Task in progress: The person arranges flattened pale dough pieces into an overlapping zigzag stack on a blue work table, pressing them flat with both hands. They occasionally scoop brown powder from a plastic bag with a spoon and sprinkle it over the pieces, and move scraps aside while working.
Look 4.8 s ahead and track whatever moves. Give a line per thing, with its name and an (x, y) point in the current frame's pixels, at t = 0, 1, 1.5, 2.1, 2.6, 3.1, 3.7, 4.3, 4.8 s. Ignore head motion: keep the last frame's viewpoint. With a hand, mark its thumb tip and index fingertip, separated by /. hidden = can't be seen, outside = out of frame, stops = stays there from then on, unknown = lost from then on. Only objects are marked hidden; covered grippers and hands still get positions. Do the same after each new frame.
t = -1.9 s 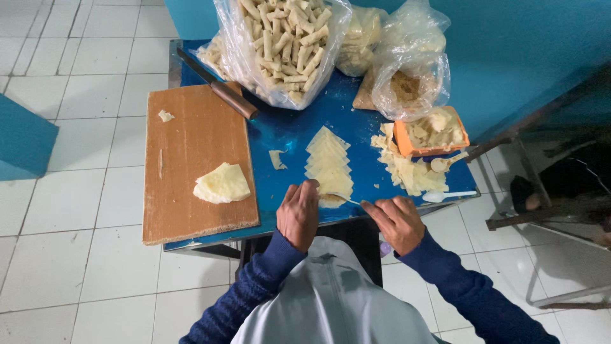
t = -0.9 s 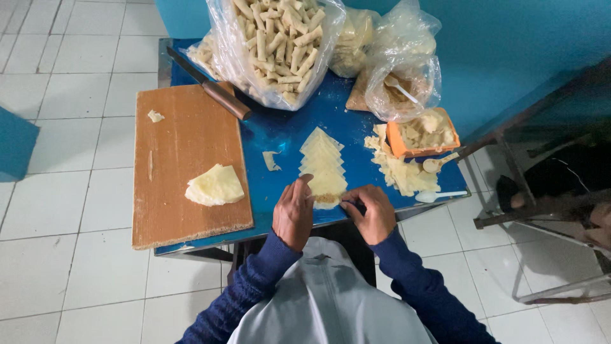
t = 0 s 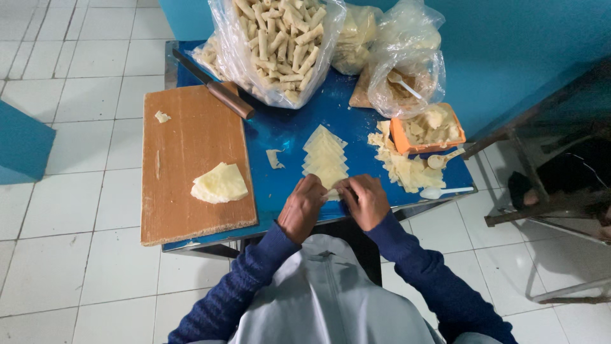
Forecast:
white plastic spoon: (405, 85) (405, 85) (405, 85) (405, 85) (405, 85) (405, 85) (407, 82) (409, 90) (356, 163)
pale dough wrapper: (331, 193) (327, 190) (327, 185) (332, 158) (335, 123) hidden hidden hidden hidden
left hand: (323, 201)/(325, 193) (326, 192)/(326, 189) (322, 188)/(322, 183) (325, 218)/(324, 194) (333, 222)/(335, 193) (333, 221)/(335, 194) (321, 211)/(321, 189) (312, 194)/(305, 191) (309, 190)/(306, 191)
right hand: (342, 189)/(339, 186) (334, 193)/(335, 188) (335, 193)/(332, 185) (342, 173)/(319, 151) (335, 120)/(337, 90) (413, 58)/(409, 56) (416, 78)/(422, 81) (426, 92)/(428, 93) (382, 165)/(382, 163)

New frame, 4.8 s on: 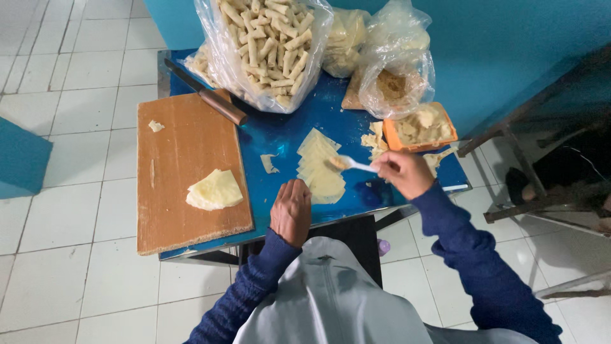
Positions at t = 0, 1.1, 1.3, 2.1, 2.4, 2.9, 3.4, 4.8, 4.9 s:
white plastic spoon: (351, 164) (372, 142) (398, 86) hidden hidden hidden hidden hidden hidden
pale dough wrapper: (327, 189) (327, 190) (327, 190) (327, 192) (326, 191) (325, 187) (325, 190) (324, 173) (323, 172)
left hand: (305, 193)/(303, 194) (318, 200)/(312, 184) (318, 208)/(314, 186) (315, 200)/(317, 195) (316, 199)/(320, 193) (317, 189)/(318, 188) (323, 196)/(322, 187) (322, 209)/(325, 187) (324, 209)/(325, 187)
right hand: (378, 166)/(377, 164) (399, 153)/(400, 154) (416, 99)/(417, 99) (342, 201)/(339, 185) (336, 202)/(334, 178) (334, 185)/(329, 180) (329, 192)/(331, 185) (340, 171)/(319, 147) (334, 176)/(320, 149)

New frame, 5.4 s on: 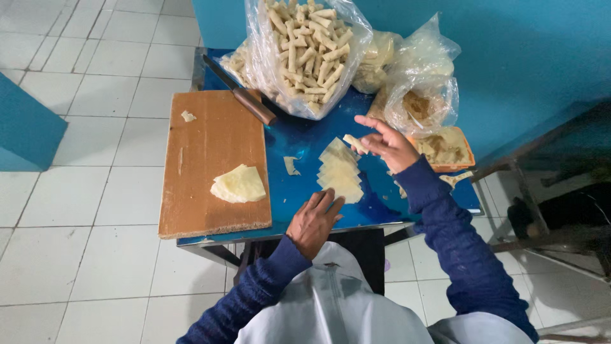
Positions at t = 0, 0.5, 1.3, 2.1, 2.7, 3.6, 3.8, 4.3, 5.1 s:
white plastic spoon: hidden hidden hidden hidden (411, 115) (407, 102) (420, 102) (417, 115) (352, 190)
pale dough wrapper: (354, 143) (341, 189) (342, 193) hidden hidden hidden hidden hidden hidden
left hand: (339, 218)/(342, 196) (340, 190)/(339, 180) (327, 188)/(328, 185) (323, 194)/(317, 187) (318, 192)/(320, 186) (319, 195)/(319, 184) (319, 194)/(319, 183) (318, 195)/(318, 182) (319, 187)/(317, 175)
right hand: (364, 143)/(357, 120) (352, 181)/(343, 169) (344, 195)/(346, 183) (426, 100)/(424, 101) (421, 121)/(420, 120) (418, 102)/(414, 99) (438, 104)/(435, 102) (431, 116)/(430, 115) (375, 193)/(371, 190)

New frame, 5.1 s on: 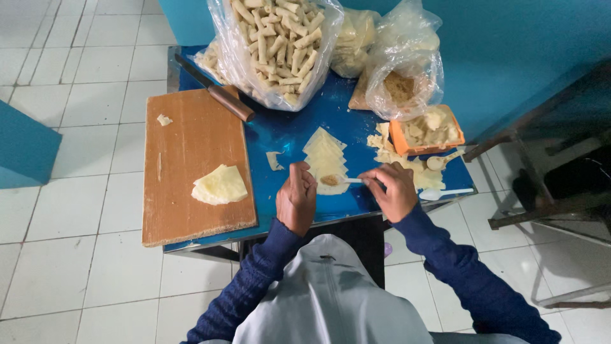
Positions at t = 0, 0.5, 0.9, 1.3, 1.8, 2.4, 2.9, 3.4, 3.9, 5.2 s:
white plastic spoon: (343, 180) (342, 185) (423, 85) (412, 94) stops
left hand: (310, 180)/(305, 168) (310, 177)/(306, 164) (312, 176)/(313, 163) (311, 177)/(312, 165) (317, 182)/(316, 156) (323, 201)/(326, 177) (322, 181)/(325, 180) (322, 178)/(322, 176) (314, 189)/(315, 182) (316, 173)/(319, 172)
right hand: (368, 181)/(363, 177) (376, 191)/(364, 186) (434, 95)/(431, 95) (360, 178)/(358, 173) (349, 187)/(346, 181) (343, 188)/(341, 184) (337, 174)/(339, 173) (332, 184)/(332, 177) stops

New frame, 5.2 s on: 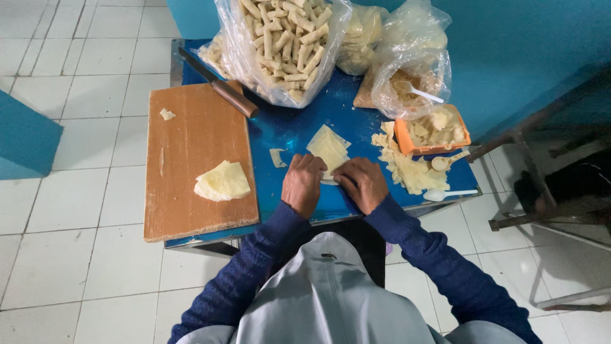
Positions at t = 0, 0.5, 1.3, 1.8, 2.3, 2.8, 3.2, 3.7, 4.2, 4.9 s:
pale dough wrapper: (328, 176) (330, 179) (331, 176) (324, 175) (332, 171) (340, 160) (332, 154) hidden hidden hidden
left hand: (319, 171)/(322, 170) (330, 182)/(328, 178) (327, 178)/(327, 172) (315, 181)/(316, 169) (328, 175)/(328, 168) (328, 191)/(328, 173) (331, 196)/(330, 175) (338, 198)/(340, 177) (332, 199)/(338, 180) (313, 180)/(305, 172)
right hand: (336, 178)/(337, 175) (336, 178)/(337, 174) (336, 175)/(335, 170) (332, 175)/(334, 170) (339, 173)/(337, 166) (349, 171)/(336, 151) (339, 159)/(331, 139) (359, 3)/outside (428, 87)/(428, 86) (423, 94)/(422, 93)

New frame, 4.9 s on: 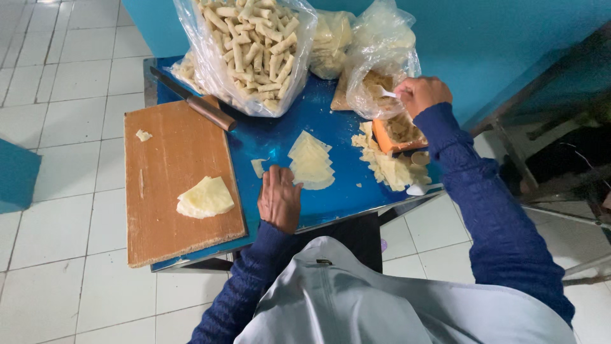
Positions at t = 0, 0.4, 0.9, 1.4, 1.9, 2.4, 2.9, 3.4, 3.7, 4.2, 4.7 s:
torn dough scrap: hidden (396, 172) (401, 162) (388, 163) (353, 176) (357, 172) (314, 174) (319, 176) stops
left hand: (300, 186)/(291, 179) (301, 185)/(296, 177) (393, 184)/(397, 147) (373, 154)/(378, 156) (346, 171)/(342, 177) (280, 193)/(280, 184) (295, 201)/(303, 176) (304, 196)/(307, 177) (307, 181)/(307, 173) (304, 179)/(292, 170) (301, 178)/(293, 170)
right hand: (400, 91)/(398, 91) (409, 172)/(409, 164) (412, 150)/(414, 145) (396, 151)/(399, 158) (353, 178)/(350, 170) (351, 176)/(352, 168) (314, 188)/(317, 161) (348, 157)/(353, 148) (400, 93)/(402, 88) (400, 89)/(398, 91) (415, 96)/(412, 91)

